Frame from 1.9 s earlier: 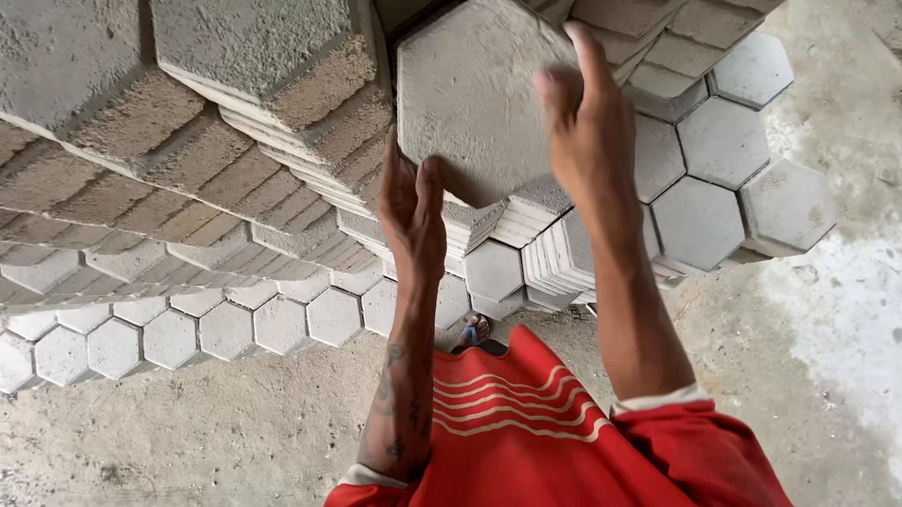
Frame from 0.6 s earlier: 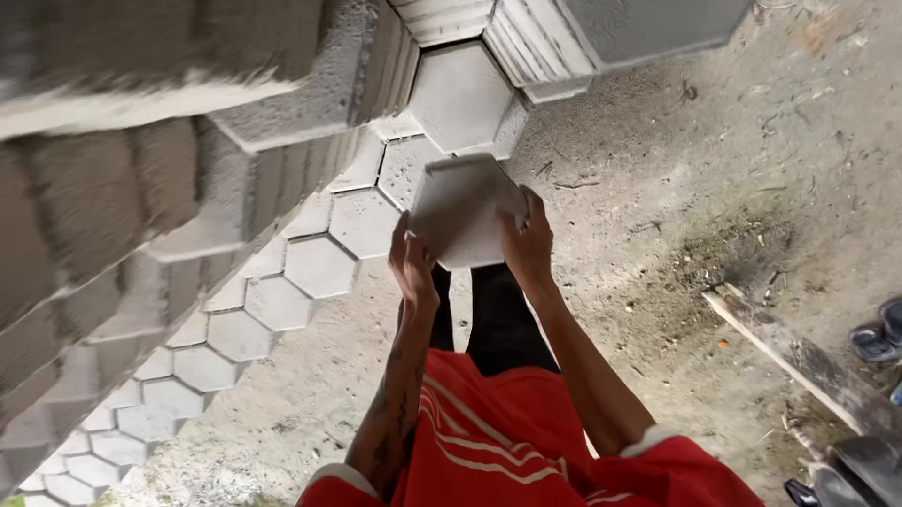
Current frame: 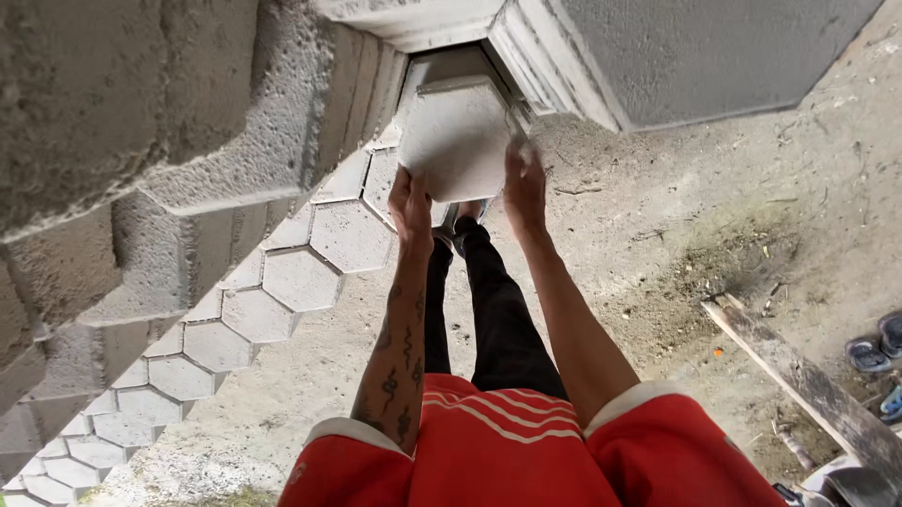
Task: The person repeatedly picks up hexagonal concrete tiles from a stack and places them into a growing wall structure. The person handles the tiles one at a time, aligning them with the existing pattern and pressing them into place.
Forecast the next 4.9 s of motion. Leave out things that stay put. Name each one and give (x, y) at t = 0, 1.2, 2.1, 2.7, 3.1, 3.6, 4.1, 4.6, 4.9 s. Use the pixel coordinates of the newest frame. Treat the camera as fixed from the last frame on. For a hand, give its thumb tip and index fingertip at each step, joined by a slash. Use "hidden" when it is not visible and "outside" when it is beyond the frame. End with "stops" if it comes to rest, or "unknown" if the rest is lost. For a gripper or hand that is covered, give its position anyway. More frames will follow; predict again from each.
gray hexagonal concrete tile: (455, 141) (456, 125) (434, 196) stops
left hand: (424, 172)/(423, 160) (422, 150)/(406, 134) (214, 462)/(276, 424) unknown
right hand: (509, 145)/(519, 136) (506, 117)/(519, 105) (417, 460)/(431, 374) unknown

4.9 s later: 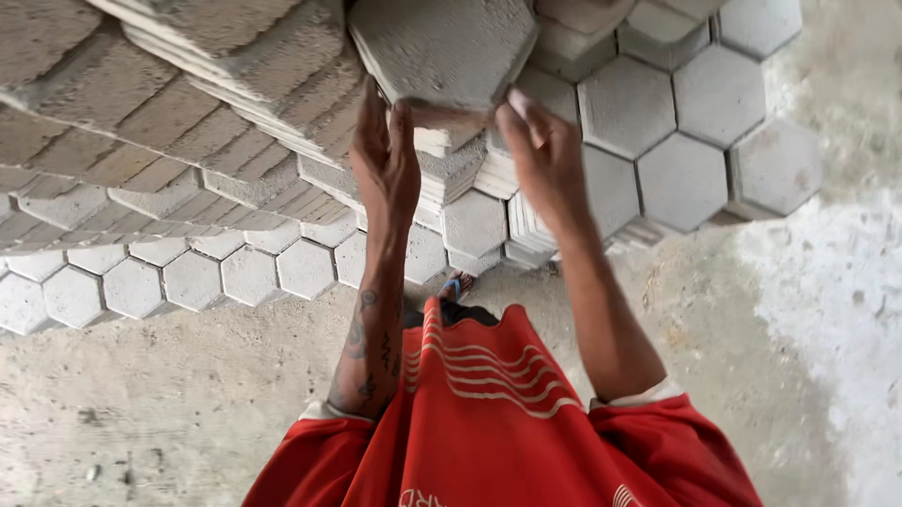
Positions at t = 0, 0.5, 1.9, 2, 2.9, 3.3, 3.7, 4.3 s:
gray hexagonal concrete tile: (443, 38) (440, 60) (479, 217) stops
left hand: (400, 104)/(370, 62) (419, 154)/(398, 124) (455, 250)/(457, 249) (453, 251)/(455, 251) (434, 257)/(439, 260) (443, 244)/(446, 244) (461, 214)/(463, 203) (444, 224)/(446, 209)
right hand: (504, 110)/(506, 88) (528, 112)/(528, 86) (495, 212)/(501, 199) (498, 212)/(506, 206) (493, 208)/(500, 199) (489, 206)/(490, 200) (493, 208)/(485, 206) (476, 208)/(470, 194)

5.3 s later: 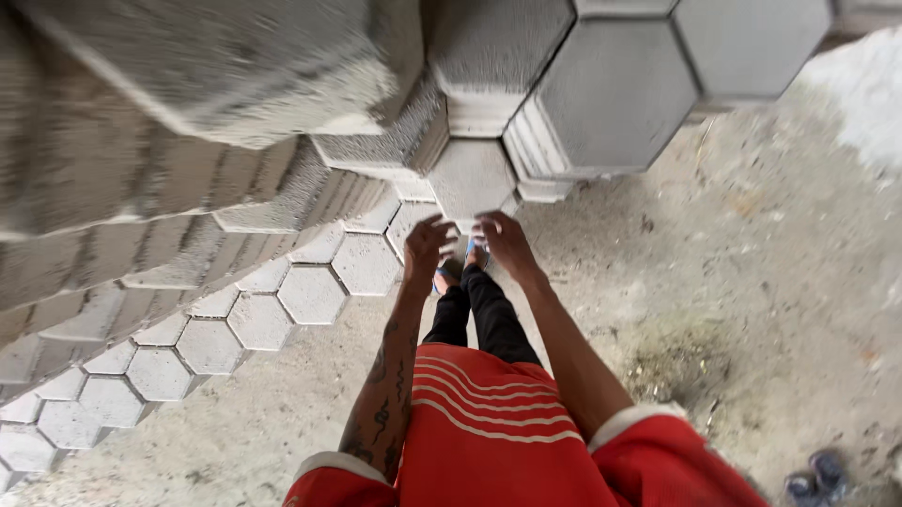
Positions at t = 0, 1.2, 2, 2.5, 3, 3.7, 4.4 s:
gray hexagonal concrete tile: hidden outside (204, 218) (476, 264) (476, 212) (472, 169) (473, 168)
left hand: (441, 224)/(440, 215) (25, 166)/outside (162, 292)/(96, 163) (412, 287)/(392, 256) (435, 222)/(425, 214) (436, 198)/(442, 201) (434, 187)/(435, 181)
right hand: (482, 222)/(472, 218) outside (415, 128)/outside (531, 264)/(540, 228) (509, 215)/(518, 205) (501, 187)/(498, 189) (507, 194)/(504, 193)

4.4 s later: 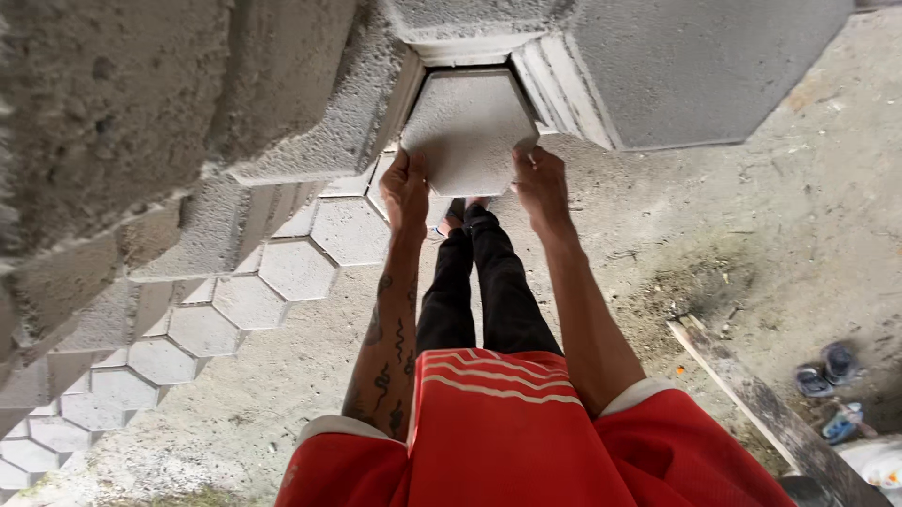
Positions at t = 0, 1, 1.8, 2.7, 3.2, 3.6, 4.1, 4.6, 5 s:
gray hexagonal concrete tile: hidden hidden hidden hidden hidden hidden hidden (485, 501) (494, 239)
left hand: (417, 155)/(416, 143) (389, 306)/(396, 278) unknown
right hand: (518, 155)/(512, 150) (534, 302)/(516, 290) unknown

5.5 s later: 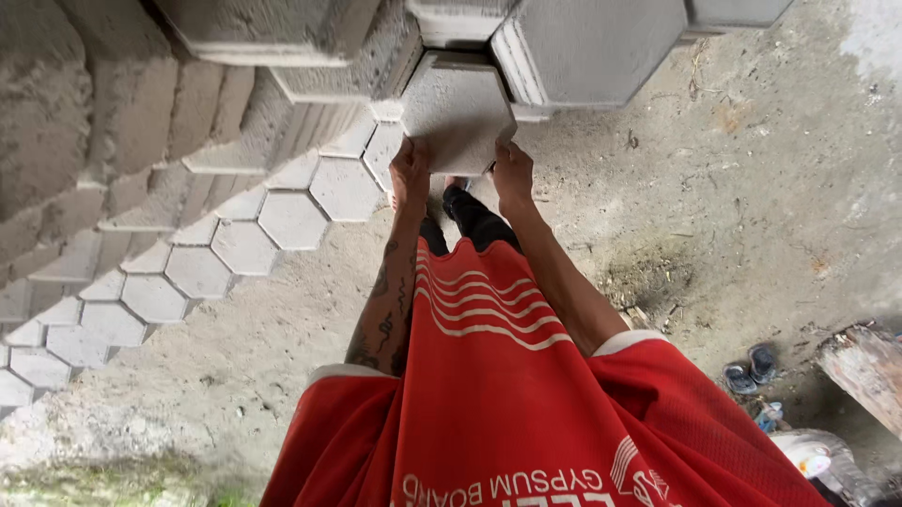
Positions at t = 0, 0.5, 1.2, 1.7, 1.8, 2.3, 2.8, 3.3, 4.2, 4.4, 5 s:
gray hexagonal concrete tile: (457, 117) (449, 102) (438, 129) (438, 129) (438, 129) (438, 129) (438, 129) (438, 129) hidden hidden hidden
gray hexagonal concrete tile: hidden hidden outside outside outside outside (331, 48) (450, 180) (460, 134) (454, 105) (452, 102)
left hand: (417, 143)/(426, 152) (405, 122)/(416, 141) (403, 180)/(400, 167) (241, 180)/(260, 129) (235, 176)/(239, 128) (221, 148)/(228, 106) (267, 168)/(244, 126) (395, 222)/(375, 188) (409, 163)/(421, 177) (401, 136)/(414, 141) (403, 131)/(406, 124)
right hand: (499, 140)/(502, 139) (494, 119)/(489, 141) (471, 168)/(482, 150) outside (295, 1)/outside outside (364, 33)/(383, 19) (503, 203)/(510, 183) (510, 152)/(510, 152) (513, 118)/(507, 126) (512, 114)/(500, 126)

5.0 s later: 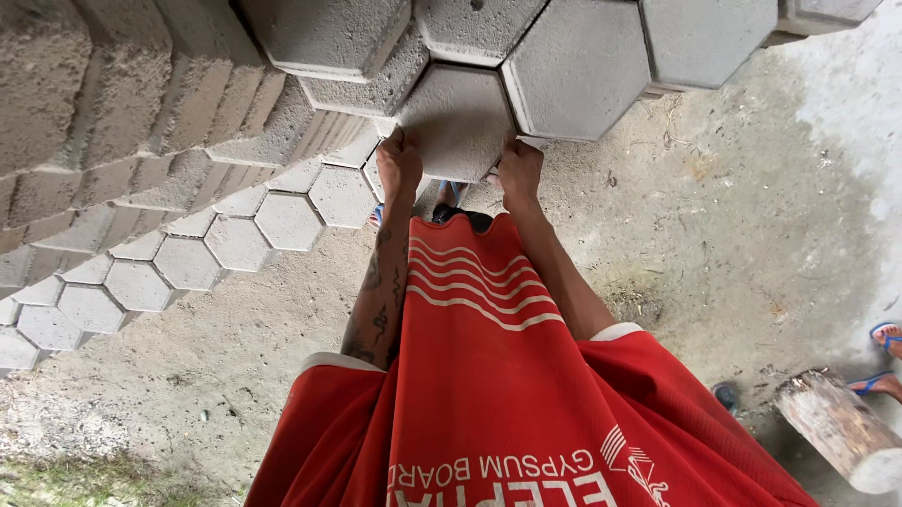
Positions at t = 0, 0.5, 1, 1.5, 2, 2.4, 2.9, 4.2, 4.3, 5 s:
gray hexagonal concrete tile: (455, 120) (458, 126) (427, 170) (427, 170) (427, 170) (427, 170) hidden hidden hidden hidden
gray hexagonal concrete tile: (324, 25) (324, 25) (324, 25) (325, 61) (343, 80) (374, 118) (457, 154) (464, 123) (461, 123) (412, 190)
left hand: (409, 139)/(412, 134) (425, 160)/(410, 142) (382, 178)/(393, 188) (295, 161)/(289, 128) (337, 151)/(292, 124) (334, 168)/(305, 136) (411, 157)/(397, 128) (413, 161)/(410, 139) (411, 151)/(407, 138) (200, 261)/(219, 221)
right hand: (506, 134)/(496, 144) (511, 141)/(502, 144) (423, 40)/outside (389, 115)/(391, 134) (363, 28)/outside (435, 92)/(445, 58) (496, 176)/(525, 148) (517, 148)/(510, 177) (512, 150)/(504, 151) (333, 249)/(389, 191)

